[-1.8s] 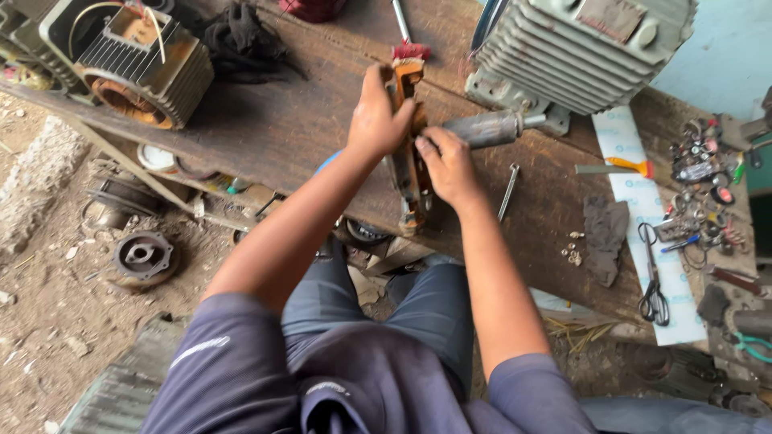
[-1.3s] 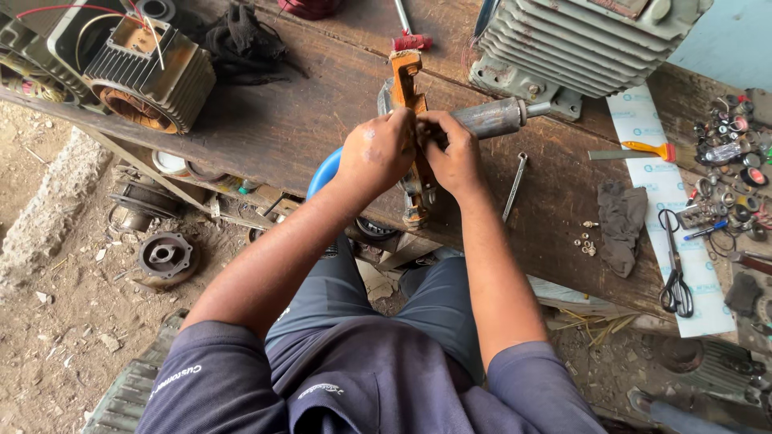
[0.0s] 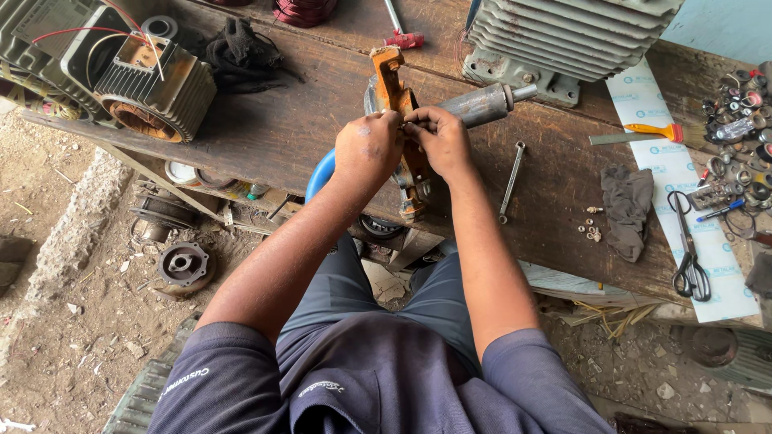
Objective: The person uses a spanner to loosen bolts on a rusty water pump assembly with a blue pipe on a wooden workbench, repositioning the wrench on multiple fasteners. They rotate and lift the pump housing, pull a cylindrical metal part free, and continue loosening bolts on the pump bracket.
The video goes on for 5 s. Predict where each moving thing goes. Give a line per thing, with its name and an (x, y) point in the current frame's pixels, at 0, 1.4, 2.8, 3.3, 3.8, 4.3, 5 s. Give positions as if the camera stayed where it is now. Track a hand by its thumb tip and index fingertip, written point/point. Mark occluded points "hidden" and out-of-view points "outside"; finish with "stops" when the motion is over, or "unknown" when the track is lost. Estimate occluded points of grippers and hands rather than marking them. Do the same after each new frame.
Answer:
silver ring spanner: (511, 182) (511, 182) (527, 216) (447, 59) (439, 72) (423, 60) (367, 86)
small metal bolt: (409, 123) (594, 218) (606, 231) stops
left hand: (398, 134)/(393, 129) (402, 143)/(391, 129) (391, 118)/(366, 68) (408, 105)/(381, 60) (419, 109)/(386, 61) (419, 108)/(384, 60) (418, 99)/(404, 67)
right hand: (408, 126)/(404, 118) (588, 212)/(593, 207) (515, 207)/(511, 205) (436, 49)/(434, 63) (425, 60)/(423, 61) (410, 58)/(412, 60) (363, 83)/(364, 75)

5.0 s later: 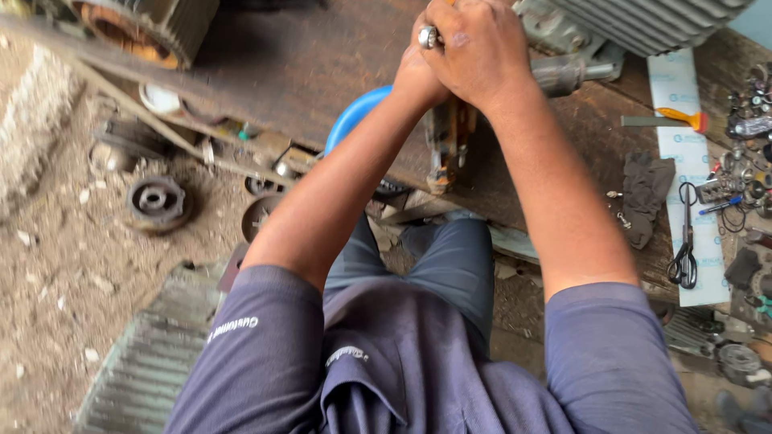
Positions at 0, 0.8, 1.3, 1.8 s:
rusty pump assembly with rotor shaft and blue pipe: (450, 108) (455, 89) stops
silver ring spanner: (434, 37) (492, 77) (482, 71) (483, 65)
left hand: (475, 58)/(464, 15) (464, 65)/outside stops
right hand: (434, 34)/(438, 25) (482, 80)/(478, 66) (477, 74)/(472, 56) (472, 71)/(468, 63)

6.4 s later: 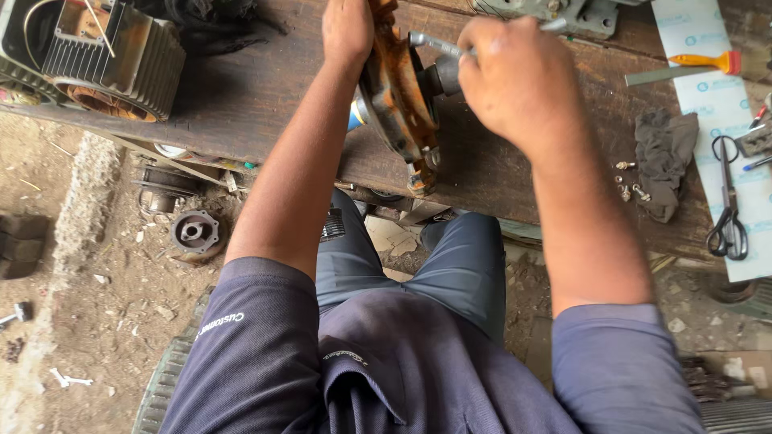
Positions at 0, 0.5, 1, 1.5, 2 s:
silver ring spanner: (482, 45) (391, 22) (402, 50) (411, 73) (419, 91)
right hand: (467, 56)/(472, 50) (401, 32)/(408, 22) unknown

